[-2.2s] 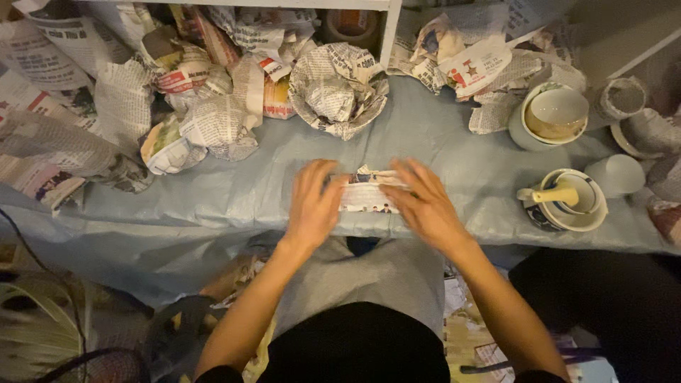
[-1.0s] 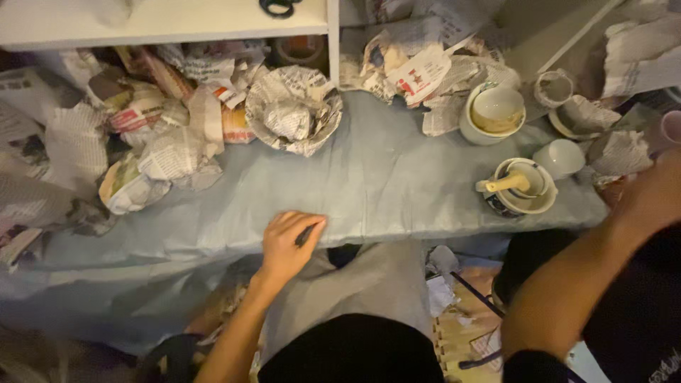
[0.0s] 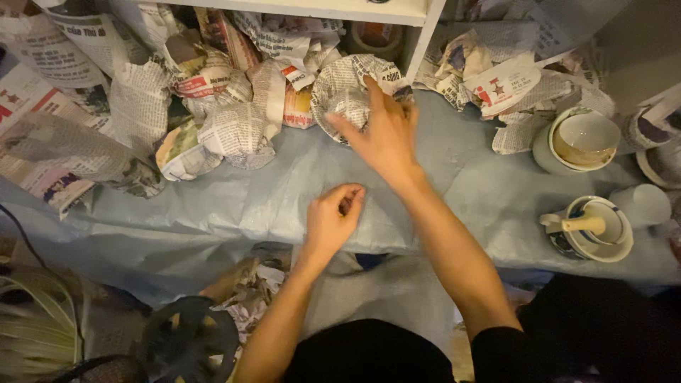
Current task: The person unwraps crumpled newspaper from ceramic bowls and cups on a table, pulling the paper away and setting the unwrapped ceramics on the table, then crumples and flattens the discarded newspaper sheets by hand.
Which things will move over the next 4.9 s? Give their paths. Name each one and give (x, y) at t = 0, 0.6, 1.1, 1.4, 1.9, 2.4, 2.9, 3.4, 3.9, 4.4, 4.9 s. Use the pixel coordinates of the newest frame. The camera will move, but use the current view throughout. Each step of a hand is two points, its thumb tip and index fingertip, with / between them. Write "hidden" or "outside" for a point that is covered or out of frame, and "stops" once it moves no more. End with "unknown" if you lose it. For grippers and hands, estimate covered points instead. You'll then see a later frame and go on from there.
small newspaper sheet: (347, 110) (377, 144) (395, 213) (395, 210) (393, 209) (396, 212) (388, 204) (383, 199) (387, 201) (394, 195) (393, 174)
left hand: (361, 194)/(359, 189) (358, 195)/(356, 189) (383, 246)/(380, 183) (384, 242)/(374, 184) (379, 221)/(385, 205) (382, 221)/(381, 213) (354, 180)/(362, 179) (336, 172)/(346, 172) (368, 203)/(365, 182) (363, 196)/(360, 176) (367, 217)/(367, 207)
right hand: (334, 121)/(370, 78) (383, 162)/(391, 124) (394, 201)/(406, 186) (395, 205)/(411, 178) (409, 223)/(402, 202) (415, 212)/(408, 197) (401, 224)/(406, 203) (409, 205)/(418, 199) (405, 201)/(413, 199) (438, 163)/(422, 158) (416, 187)/(422, 159)

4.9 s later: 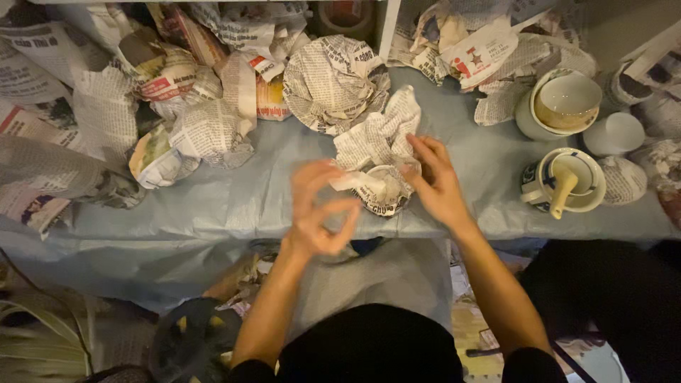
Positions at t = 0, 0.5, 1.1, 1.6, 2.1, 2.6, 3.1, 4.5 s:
small newspaper sheet: (380, 157) (376, 148) (369, 157) (377, 194) (381, 207) (372, 207) (376, 212) (375, 197)
small white ceramic cup: hidden (389, 179) (382, 186) (382, 186) (382, 186) (381, 190) (403, 149) hidden
left hand: (357, 204)/(355, 194) (362, 196)/(372, 177) (358, 231)/(354, 193) (353, 279)/(372, 258) (331, 261)/(353, 248) (334, 257)/(345, 237) (327, 249)/(332, 227) (326, 229)/(328, 207)
right hand: (405, 168)/(409, 139) (397, 184)/(387, 153) (425, 183)/(428, 176) (426, 232)/(421, 180) (457, 214)/(446, 207) (406, 230)/(402, 196) (403, 185)/(414, 170) outside

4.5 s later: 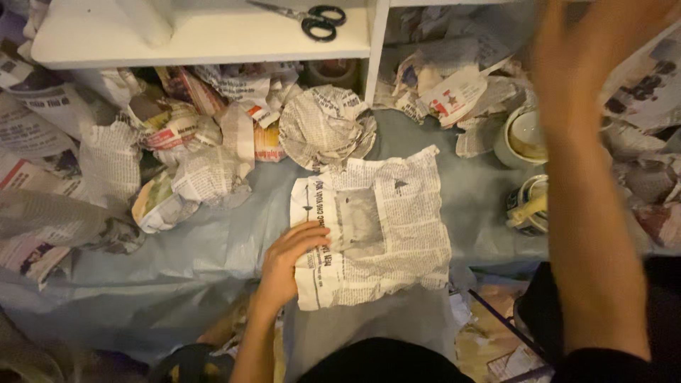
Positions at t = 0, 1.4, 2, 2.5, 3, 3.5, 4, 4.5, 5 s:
small newspaper sheet: (370, 229) (346, 228) (347, 224) (347, 226) (347, 241) (333, 232) (332, 223) (326, 225) (345, 235)
left hand: (325, 264)/(325, 241) (296, 254)/(256, 225) (345, 242)/(336, 208) (347, 276)/(322, 211) (339, 275)/(347, 268) (312, 271)/(304, 261) (313, 257)/(319, 231) (311, 273)/(312, 227) (329, 271)/(330, 250)
right hand: (531, 34)/outside (406, 219)/(420, 200) (355, 243)/(349, 205) (388, 239)/(392, 195) (418, 309)/(404, 248) (373, 250)/(364, 222) (348, 242)/(341, 210) (343, 270)/(334, 223) (386, 257)/(382, 243)

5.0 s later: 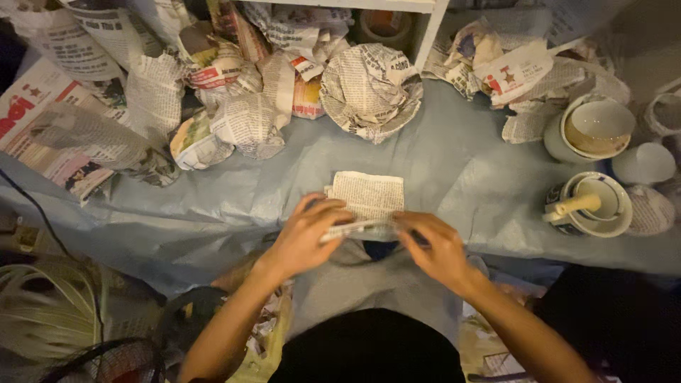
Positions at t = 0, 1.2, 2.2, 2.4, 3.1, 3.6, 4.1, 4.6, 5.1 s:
small newspaper sheet: (365, 204) (369, 235) hidden hidden hidden hidden hidden hidden hidden
large newspaper sheet with red masthead: (370, 90) (370, 90) (370, 90) (370, 90) (370, 90) (368, 91) (390, 168) (395, 197) (397, 198)
left hand: (344, 236)/(348, 216) (347, 247)/(360, 226) (369, 251)/(373, 244) (377, 244)/(380, 238) (391, 190)/(395, 174) (373, 178)/(366, 172) (354, 214)/(352, 213) (373, 221)/(391, 205) (360, 212)/(363, 206)
right hand: (402, 233)/(400, 219) (404, 252)/(398, 238) (595, 243)/(570, 237) (475, 245)/(473, 233) (422, 172)/(444, 145) (374, 154)/(383, 121) (420, 215)/(418, 195) (434, 233)/(427, 202) (432, 228)/(425, 195)

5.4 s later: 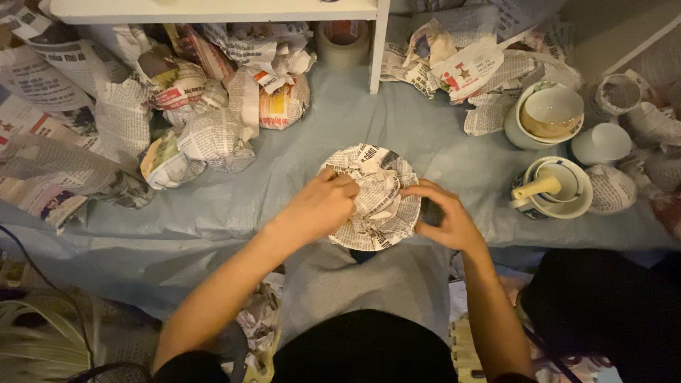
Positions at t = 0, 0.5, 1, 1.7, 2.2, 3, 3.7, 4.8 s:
large newspaper sheet with red masthead: (369, 198) (371, 197) (350, 185) (342, 182) (334, 190) (304, 197) (311, 202) (316, 207)
left hand: (345, 213)/(344, 211) (340, 200)/(344, 193) (266, 173)/(271, 167) (383, 188)/(366, 124) (247, 156)/(224, 104) (227, 272)/(234, 251) (365, 312)/(363, 300) (419, 313)/(453, 290)
right hand: (415, 227)/(403, 193) (416, 226)/(409, 185) (420, 228)/(414, 176) (435, 217)/(415, 179) (448, 196)/(416, 185) (370, 203)/(392, 185) (442, 145)/(449, 139) (376, 193)/(372, 144)

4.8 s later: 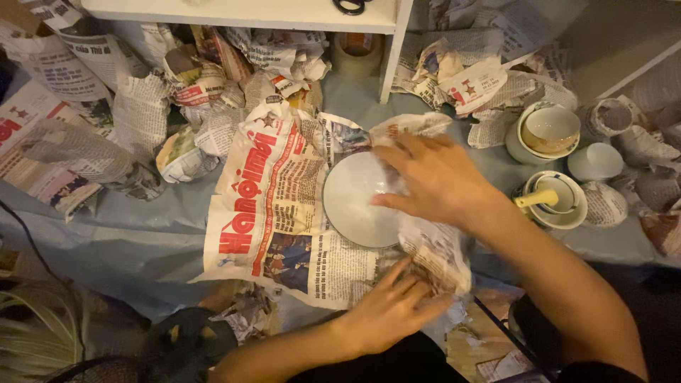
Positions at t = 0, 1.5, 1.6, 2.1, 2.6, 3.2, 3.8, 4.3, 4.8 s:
large newspaper sheet with red masthead: (325, 207) (362, 236) (372, 236) (370, 228) (374, 231) (374, 226) (385, 224) (382, 229) (380, 229)
white bowl with blue pattern: (367, 199) (367, 199) (367, 199) (371, 199) (363, 191) (310, 32) hidden hidden hidden
left hand: (417, 318)/(451, 296) (336, 239)/(298, 190) (332, 240)/(288, 178) (325, 222)/(310, 180) (332, 219)/(331, 181) (347, 211)/(335, 181) stops
right hand: (381, 197)/(380, 151) (464, 193)/(438, 162) (475, 201)/(450, 172) (425, 214)/(396, 199) (417, 223)/(402, 213) (373, 107)/(357, 92) unknown

